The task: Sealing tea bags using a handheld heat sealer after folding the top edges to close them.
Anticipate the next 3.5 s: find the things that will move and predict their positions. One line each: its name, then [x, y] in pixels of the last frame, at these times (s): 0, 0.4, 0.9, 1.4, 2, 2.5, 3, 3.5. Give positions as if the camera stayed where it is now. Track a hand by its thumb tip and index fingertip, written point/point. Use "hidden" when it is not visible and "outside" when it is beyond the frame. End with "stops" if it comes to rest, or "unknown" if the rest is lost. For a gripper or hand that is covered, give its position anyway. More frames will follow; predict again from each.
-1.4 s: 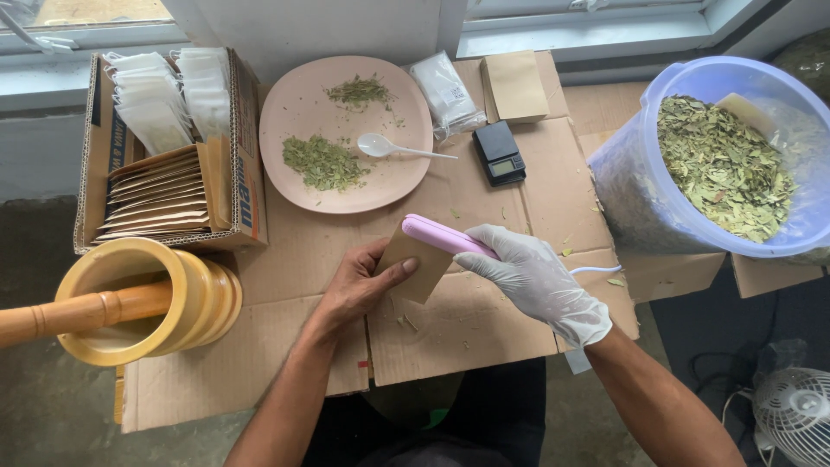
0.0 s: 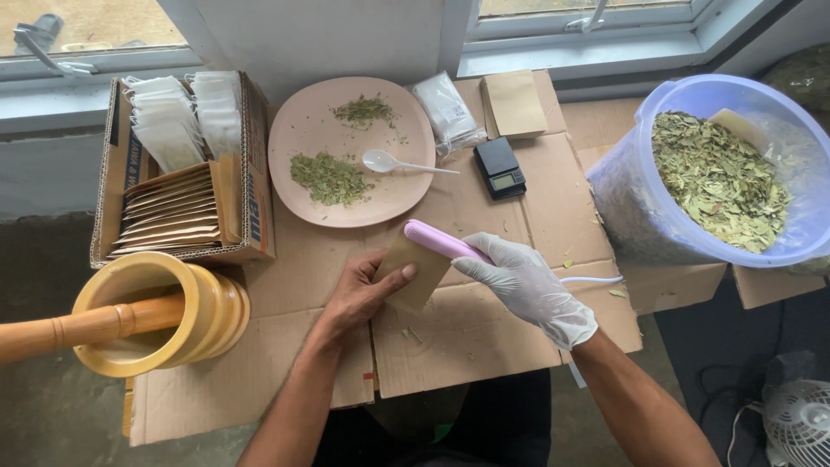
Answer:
brown paper tea pouch: [414, 270] [413, 270] [412, 269] [412, 269] [411, 270] [410, 272] [406, 264] [218, 180]
pink handheld heat sealer: [450, 244] [450, 245] [448, 243] [448, 243] [448, 243] [447, 244] [470, 224] [500, 234]
left hand: [423, 266]/[422, 269] [420, 266]/[420, 270] [422, 265]/[416, 273] [422, 261]/[417, 268] [420, 264]/[414, 272] [420, 261]/[415, 273] [413, 256]/[409, 270] [221, 173]/[215, 172]
right hand: [456, 260]/[455, 254] [456, 259]/[455, 253] [455, 258]/[454, 251] [454, 256]/[454, 251] [454, 258]/[454, 253] [452, 257]/[453, 252] [470, 245]/[474, 226] [493, 255]/[500, 220]

